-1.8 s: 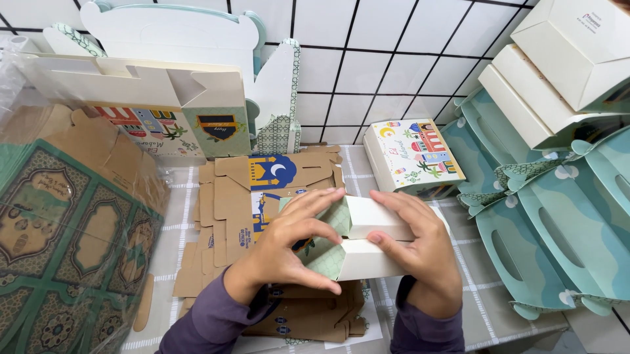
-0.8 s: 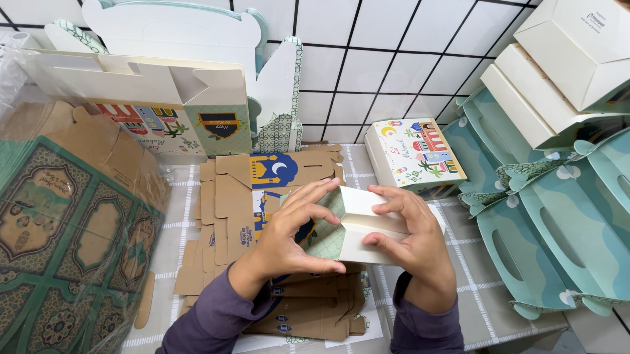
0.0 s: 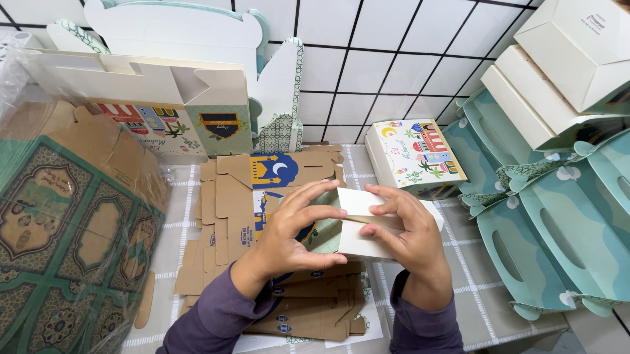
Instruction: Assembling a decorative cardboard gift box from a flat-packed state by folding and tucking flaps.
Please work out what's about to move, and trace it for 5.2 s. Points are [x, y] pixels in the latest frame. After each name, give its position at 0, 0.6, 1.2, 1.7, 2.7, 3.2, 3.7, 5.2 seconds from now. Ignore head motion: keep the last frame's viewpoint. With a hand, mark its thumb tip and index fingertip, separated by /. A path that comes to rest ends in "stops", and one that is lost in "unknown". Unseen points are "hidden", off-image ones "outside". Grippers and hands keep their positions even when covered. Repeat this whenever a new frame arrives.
white and green Eid Mubarak gift box: [356, 225] [352, 217] [352, 220] [350, 220] [348, 219] [324, 196] [288, 187] [272, 190]
left hand: [348, 260]/[345, 214] [343, 243]/[337, 204] [358, 257]/[337, 219] [357, 256]/[336, 217] [354, 253]/[334, 216] [291, 193]/[269, 152] [235, 171]/[237, 139] [309, 234]/[298, 191]
right hand: [360, 228]/[372, 213] [346, 249]/[354, 203] [359, 255]/[361, 206] [361, 258]/[361, 201] [381, 204]/[371, 179] [374, 229]/[409, 155] [332, 218]/[343, 175] [353, 200]/[338, 174]

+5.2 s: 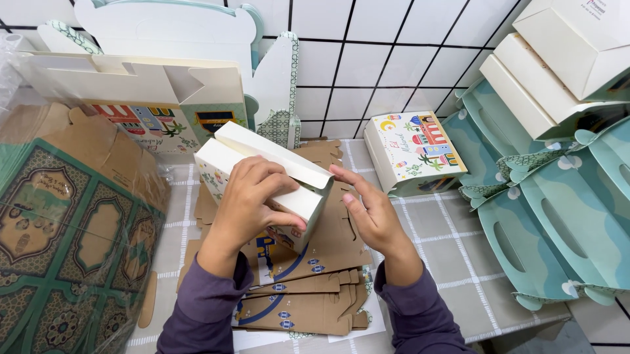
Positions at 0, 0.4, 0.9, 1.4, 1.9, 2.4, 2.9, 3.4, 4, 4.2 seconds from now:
white and green Eid Mubarak gift box: [268, 187] [270, 188] [269, 188] [270, 189] [269, 189] [268, 189] [268, 189] [268, 188] [288, 186] [295, 186]
left hand: [307, 230]/[294, 187] [305, 236]/[299, 192] [307, 240]/[299, 195] [306, 248]/[299, 180] [305, 246]/[286, 181] [305, 242]/[282, 180] [300, 241]/[282, 184] [301, 234]/[280, 177] [272, 185]/[249, 142] [272, 185]/[256, 150]
right hand: [349, 194]/[333, 168] [337, 205]/[323, 181] [326, 203]/[324, 188] [328, 206]/[322, 194] [325, 204]/[321, 191] [325, 203]/[320, 190] [330, 204]/[318, 195] [321, 222]/[316, 198] [335, 207]/[343, 174] [346, 198]/[347, 167]

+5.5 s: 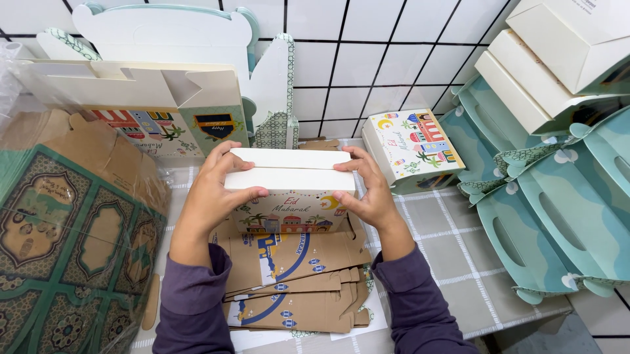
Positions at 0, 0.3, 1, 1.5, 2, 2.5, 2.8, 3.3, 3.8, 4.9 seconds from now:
white and green Eid Mubarak gift box: [289, 191] [314, 189] [317, 174] [299, 174] [298, 176] [297, 176] [298, 175] [302, 178] [308, 175] [313, 172]
left hand: [267, 190]/[251, 167] [290, 209]/[262, 151] [326, 210]/[288, 187] [255, 160]/[247, 144] [248, 162]/[243, 144] [248, 162]/[243, 146] [251, 162]/[250, 150] [259, 170]/[258, 158] [234, 151]/[250, 151] [261, 169]/[258, 167]
right hand: [336, 194]/[337, 168] [370, 176]/[358, 151] [374, 168]/[362, 142] [374, 169]/[372, 142] [366, 171]/[365, 147] [362, 170]/[359, 146] [361, 170]/[360, 145] [363, 167]/[360, 142] [368, 163]/[371, 137] [382, 157]/[378, 153]

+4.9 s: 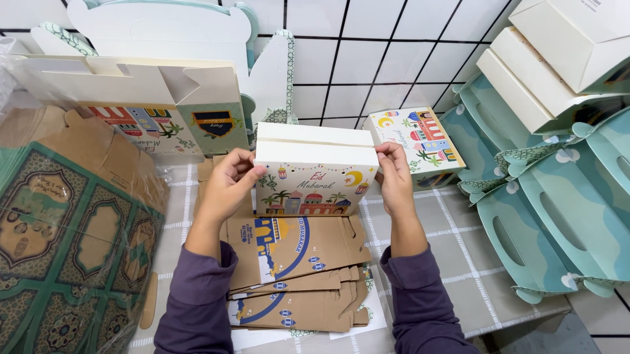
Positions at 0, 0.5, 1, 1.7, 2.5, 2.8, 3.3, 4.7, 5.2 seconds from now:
white and green Eid Mubarak gift box: [314, 170] [312, 172] [308, 174] [292, 179] [319, 170] [316, 168] [276, 165] [299, 147] [307, 153]
left hand: [262, 167]/[258, 165] [268, 172]/[263, 143] [268, 176]/[259, 150] [259, 192]/[236, 144] [288, 194]/[266, 143] [293, 192]/[256, 137] [312, 202]/[307, 171] [297, 185]/[265, 136] [317, 219]/[311, 161]
right hand: [383, 155]/[379, 151] [347, 168]/[366, 138] [344, 169]/[359, 140] [322, 220]/[393, 151] [352, 177]/[375, 141] [351, 175]/[378, 141] [326, 202]/[343, 152] [317, 207]/[329, 156] [357, 181]/[374, 158]

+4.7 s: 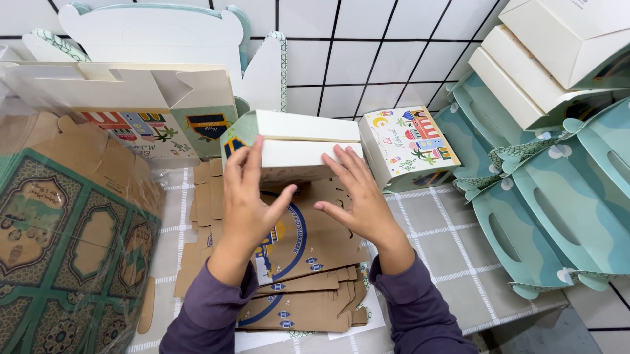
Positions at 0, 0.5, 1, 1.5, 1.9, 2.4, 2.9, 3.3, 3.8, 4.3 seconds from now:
white and green Eid Mubarak gift box: [292, 148] [301, 154] [343, 167] [356, 175] [352, 176] [363, 173] [363, 179] [378, 148] [379, 154] [384, 146]
left hand: [291, 185]/[258, 138] [312, 219]/[304, 161] [318, 217]/[293, 143] [328, 219]/[307, 162] [309, 192]/[304, 176] [304, 188]/[307, 159] [312, 182]/[288, 173] [342, 203]/[335, 166] [328, 193]/[320, 183] [328, 202]/[345, 186]
right hand: [312, 207]/[323, 156] [351, 180]/[368, 158] [360, 184]/[383, 139] [374, 173]/[415, 128] [367, 177]/[393, 138] [390, 172]/[406, 146] [342, 216]/[363, 165] [346, 211]/[364, 161] [368, 178]/[384, 150] [358, 199]/[360, 170]

